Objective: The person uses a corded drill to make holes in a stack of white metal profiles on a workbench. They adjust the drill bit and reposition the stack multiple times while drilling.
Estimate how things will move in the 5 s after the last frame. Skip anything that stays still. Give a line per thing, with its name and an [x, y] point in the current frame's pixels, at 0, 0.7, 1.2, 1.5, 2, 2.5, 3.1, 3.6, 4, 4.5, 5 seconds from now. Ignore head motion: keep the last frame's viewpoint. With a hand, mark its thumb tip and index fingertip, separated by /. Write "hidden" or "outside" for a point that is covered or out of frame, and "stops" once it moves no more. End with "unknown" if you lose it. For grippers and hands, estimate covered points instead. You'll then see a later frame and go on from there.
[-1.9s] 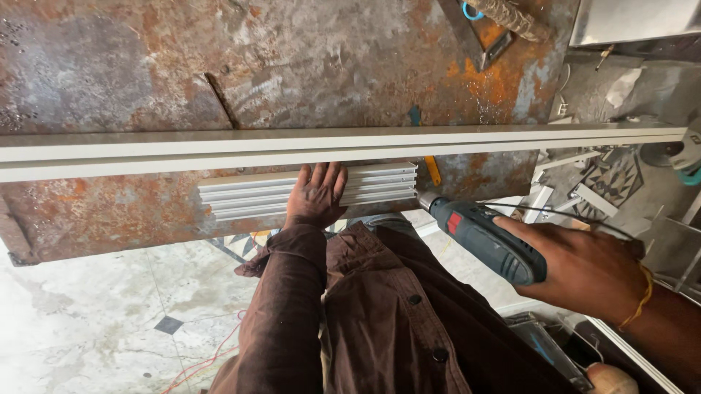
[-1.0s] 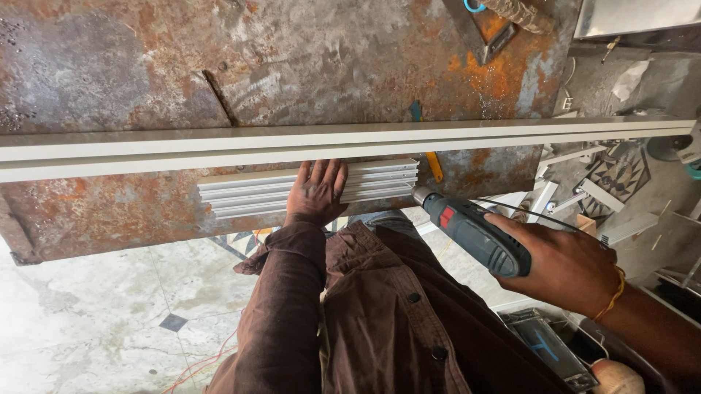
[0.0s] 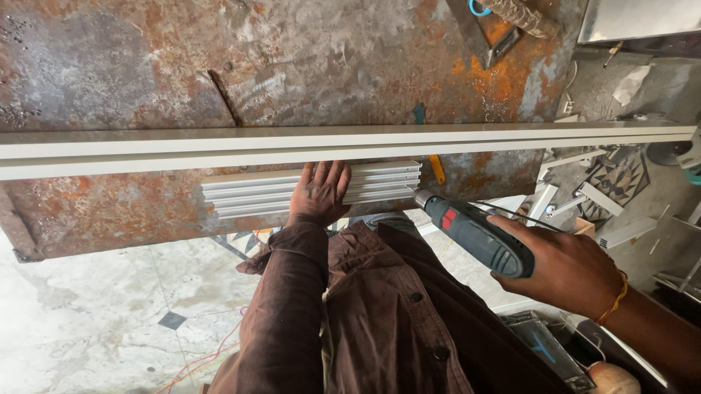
dark teal corded drill: [480, 235] [472, 232] [469, 235] [464, 237] [463, 240] [454, 228] [489, 241] [482, 237] [481, 235] [480, 228] [462, 240]
right hand: [496, 278]/[491, 213] [489, 269]/[480, 203] [491, 283]/[477, 210] [489, 277]/[474, 215] [490, 271]/[464, 217] [489, 276]/[456, 206] [511, 285]/[503, 218] [498, 280]/[494, 217] [496, 276]/[494, 213] [498, 268]/[489, 203] [487, 291]/[469, 215]

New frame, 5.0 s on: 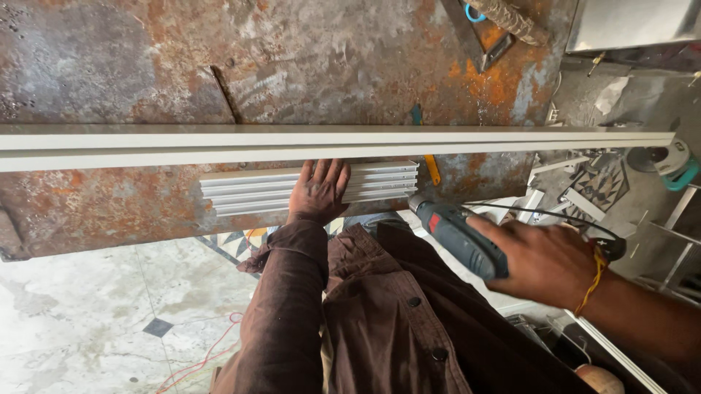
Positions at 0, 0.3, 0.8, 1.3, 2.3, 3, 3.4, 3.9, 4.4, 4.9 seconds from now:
dark teal corded drill: [461, 239] [458, 247] [455, 241] [454, 228] [507, 277] [517, 249] [525, 257] [517, 256] [500, 239] [492, 208]
stack of short white metal profiles: [312, 188] [312, 189] [311, 187] [312, 185] [320, 187] [240, 224] [298, 196] [299, 199] [306, 182] [311, 181]
left hand: [349, 203]/[344, 160] [347, 202]/[344, 161] [347, 200]/[344, 161] [349, 201]/[346, 158] [323, 202]/[338, 161] [221, 211]/[223, 205] [313, 189]/[268, 192] [295, 175]/[234, 218] [324, 197]/[312, 155] [337, 193]/[322, 154]
right hand: [486, 288]/[467, 213] [494, 271]/[463, 225] [495, 261]/[455, 228] [482, 255]/[452, 207] [507, 299]/[503, 292] [529, 282]/[533, 244] [535, 295]/[543, 261] [529, 291]/[533, 253] [511, 277]/[518, 229] [499, 244]/[507, 202]

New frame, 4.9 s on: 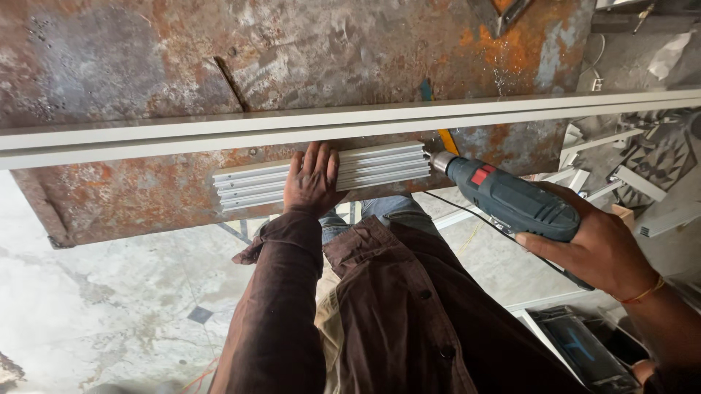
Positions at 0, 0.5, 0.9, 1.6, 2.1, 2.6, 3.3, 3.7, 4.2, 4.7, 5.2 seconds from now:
dark teal corded drill: [513, 200] [506, 195] [503, 193] [503, 191] [497, 190] [467, 192] [464, 201] [459, 192] [452, 190] [451, 190] [491, 199]
right hand: [520, 240]/[530, 192] [513, 233]/[523, 188] [509, 230]/[519, 194] [510, 228]/[521, 188] [504, 231]/[513, 180] [495, 235]/[481, 163] [503, 255]/[470, 175] [500, 240]/[463, 163] [494, 235]/[454, 160] [481, 226]/[452, 159] [520, 238]/[501, 167]

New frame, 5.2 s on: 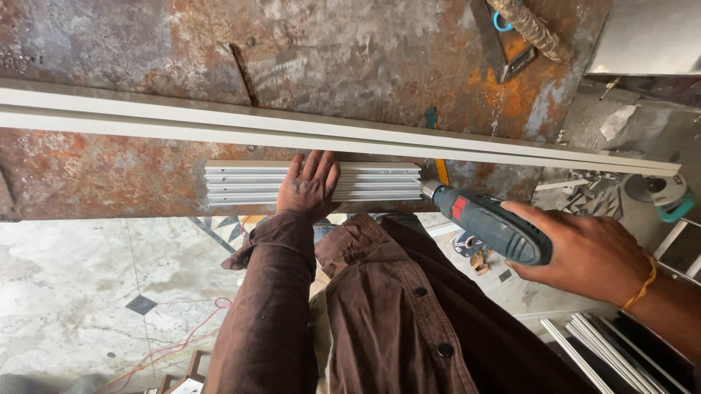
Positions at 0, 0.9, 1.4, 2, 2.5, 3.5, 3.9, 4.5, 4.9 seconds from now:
dark teal corded drill: [490, 225] [479, 225] [475, 223] [470, 225] [468, 222] [458, 216] [506, 232] [482, 233] [482, 235]
right hand: [513, 265]/[503, 197] [498, 266]/[492, 201] [496, 265]/[486, 199] [496, 274]/[480, 201] [499, 273]/[477, 198] [482, 261]/[467, 191] [528, 276]/[520, 205] [497, 276]/[498, 213] [496, 278]/[497, 214]

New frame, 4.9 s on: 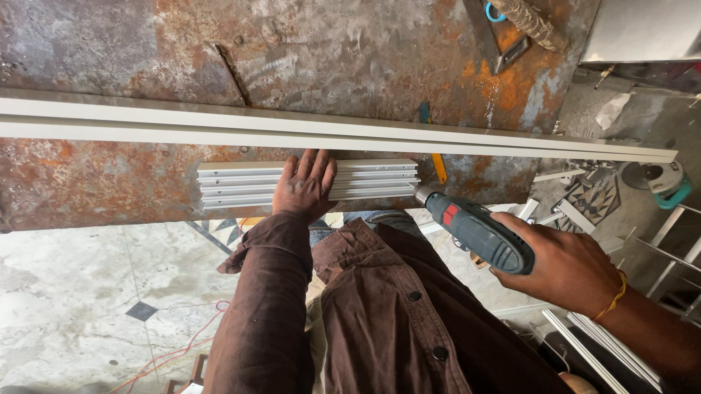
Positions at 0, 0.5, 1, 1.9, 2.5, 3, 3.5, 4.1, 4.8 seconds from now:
dark teal corded drill: [480, 232] [480, 230] [475, 226] [464, 236] [461, 231] [490, 245] [483, 241] [479, 240] [470, 242]
right hand: [495, 275]/[495, 210] [495, 273]/[494, 209] [496, 267]/[488, 205] [485, 272]/[467, 214] [492, 261]/[467, 210] [518, 289]/[506, 220] [500, 284]/[500, 222] [495, 286]/[496, 220] [490, 288]/[485, 221]

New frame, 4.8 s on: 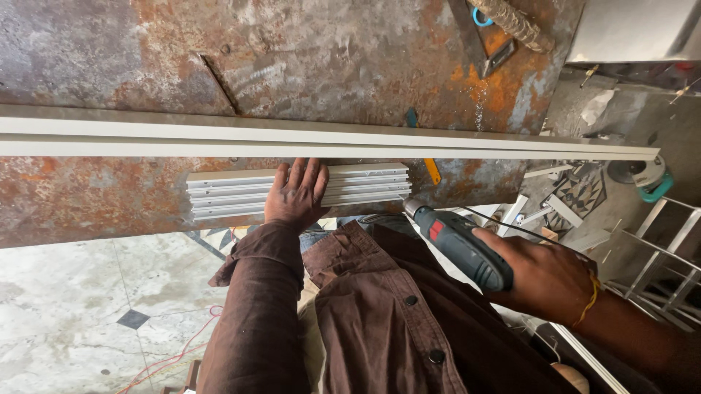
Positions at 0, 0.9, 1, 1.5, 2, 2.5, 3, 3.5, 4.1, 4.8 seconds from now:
dark teal corded drill: [463, 247] [458, 250] [457, 249] [455, 243] [452, 238] [463, 245] [506, 248] [575, 319] [502, 279] [459, 242]
stack of short white metal profiles: [299, 190] [300, 191] [299, 189] [299, 190] [299, 188] [304, 184] [305, 183] [273, 190] [265, 192] [259, 185]
left hand: [329, 207]/[322, 163] [328, 207]/[322, 165] [328, 207]/[322, 165] [328, 206]/[321, 163] [328, 203]/[320, 162] [328, 204]/[323, 159] [333, 197]/[320, 153] [303, 202]/[287, 159] [299, 210]/[284, 158] [328, 195]/[308, 151]
right hand: [484, 293]/[478, 226] [500, 278]/[467, 237] [503, 279]/[466, 237] [496, 268]/[460, 222] [495, 258]/[455, 219] [494, 275]/[464, 215] [520, 292]/[510, 258] [589, 374]/[568, 310] [511, 321]/[506, 289] [464, 278]/[478, 227]

